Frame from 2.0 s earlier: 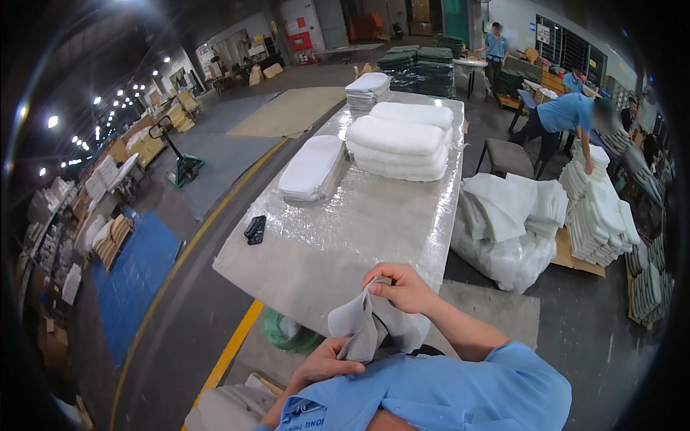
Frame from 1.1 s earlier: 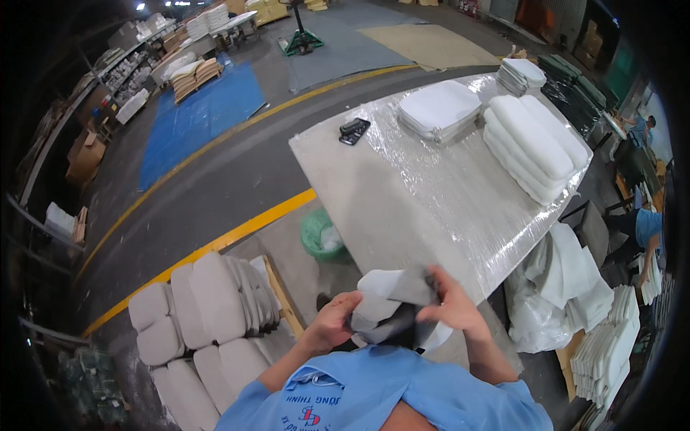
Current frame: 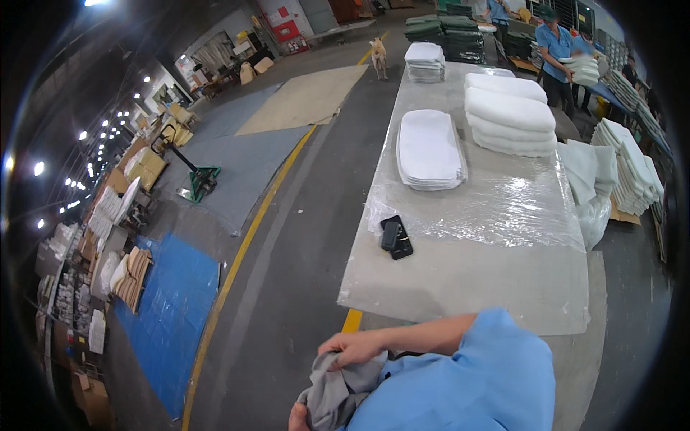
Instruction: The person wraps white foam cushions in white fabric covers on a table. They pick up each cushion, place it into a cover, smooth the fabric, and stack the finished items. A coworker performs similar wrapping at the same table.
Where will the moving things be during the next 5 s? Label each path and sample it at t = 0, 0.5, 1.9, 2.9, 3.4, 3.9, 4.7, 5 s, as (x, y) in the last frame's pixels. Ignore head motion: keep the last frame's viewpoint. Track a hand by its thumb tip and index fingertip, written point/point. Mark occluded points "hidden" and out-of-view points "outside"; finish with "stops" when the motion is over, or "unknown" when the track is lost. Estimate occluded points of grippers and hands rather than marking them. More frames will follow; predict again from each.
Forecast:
grey fabric cushion cover with white lining: (337, 392) (274, 310) (279, 138) (347, 89) (399, 89) (410, 123) (419, 86) (412, 79)
left hand: (316, 394)/(322, 383) (255, 337)/(265, 325) (263, 133)/(287, 136) (340, 97)/(351, 96) (385, 79)/(390, 67) (399, 127)/(413, 111) (427, 91)/(441, 75) (428, 80)/(429, 68)
right hand: (330, 371)/(326, 370) (264, 290)/(263, 276) (288, 136)/(292, 131) (353, 79)/(353, 82) (406, 94)/(408, 95) (406, 128)/(423, 117) (414, 77)/(416, 79) (422, 73)/(424, 75)

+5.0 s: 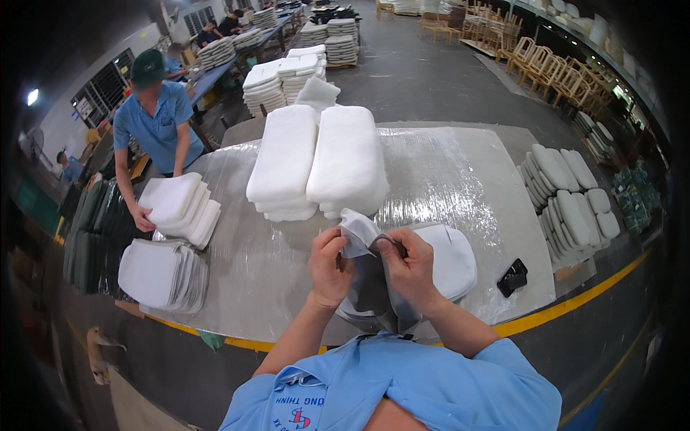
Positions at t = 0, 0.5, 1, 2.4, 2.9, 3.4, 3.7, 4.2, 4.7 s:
grey fabric cushion cover with white lining: (372, 275) (369, 288) (357, 282) (313, 312) (325, 304) (324, 299) (322, 298) (321, 300) (300, 312)
stack of flat white fabric covers: (440, 262) (440, 262) (440, 262) (398, 267) (405, 267) (403, 271) (405, 273) (398, 270) (386, 270)
left hand: (346, 248)/(341, 232) (341, 291)/(354, 287) (317, 282)/(333, 261) (278, 349)/(284, 318) (293, 340)/(291, 307) (294, 334)/(294, 307) (291, 332)/(290, 306) (275, 329)/(285, 314) (254, 341)/(254, 312)
right hand: (376, 244)/(380, 242) (358, 245)/(365, 244) (363, 233)/(371, 235) (446, 255)/(451, 253) (454, 258)/(456, 255) (454, 253)/(449, 258) (454, 260)/(449, 266) (430, 279)/(439, 260) (435, 268)/(433, 256)

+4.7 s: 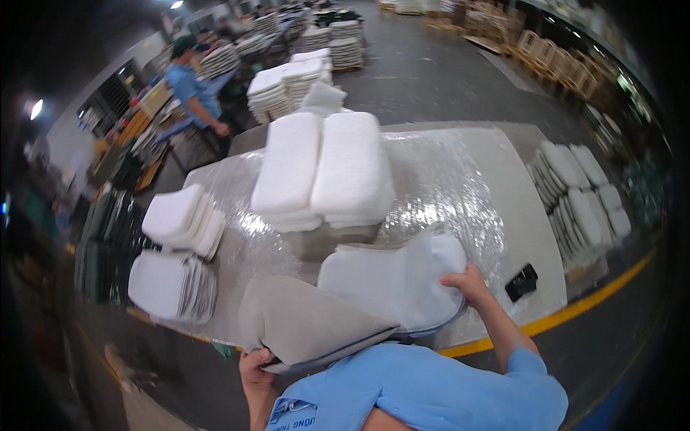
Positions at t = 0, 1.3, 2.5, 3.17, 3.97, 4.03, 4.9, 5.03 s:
grey fabric cushion cover with white lining: (305, 323) (194, 332) (298, 294) (289, 290) (287, 304) (283, 305) (303, 281) (308, 261)
stack of flat white fabric covers: (392, 282) (222, 297) stops
left hand: (259, 352)/(260, 322) (182, 340)/(188, 311) (275, 285)/(286, 270) (237, 280)/(267, 267) (238, 288)/(266, 263) (232, 282)/(265, 263) (273, 267)/(279, 253) (260, 207)/(261, 199)
right hand: (443, 279)/(442, 266) (303, 303)/(305, 278) (344, 274)/(346, 277) (335, 271)/(339, 278) (319, 303)/(321, 287) (316, 302)/(320, 288) (325, 270)/(324, 252) (306, 220)/(300, 202)

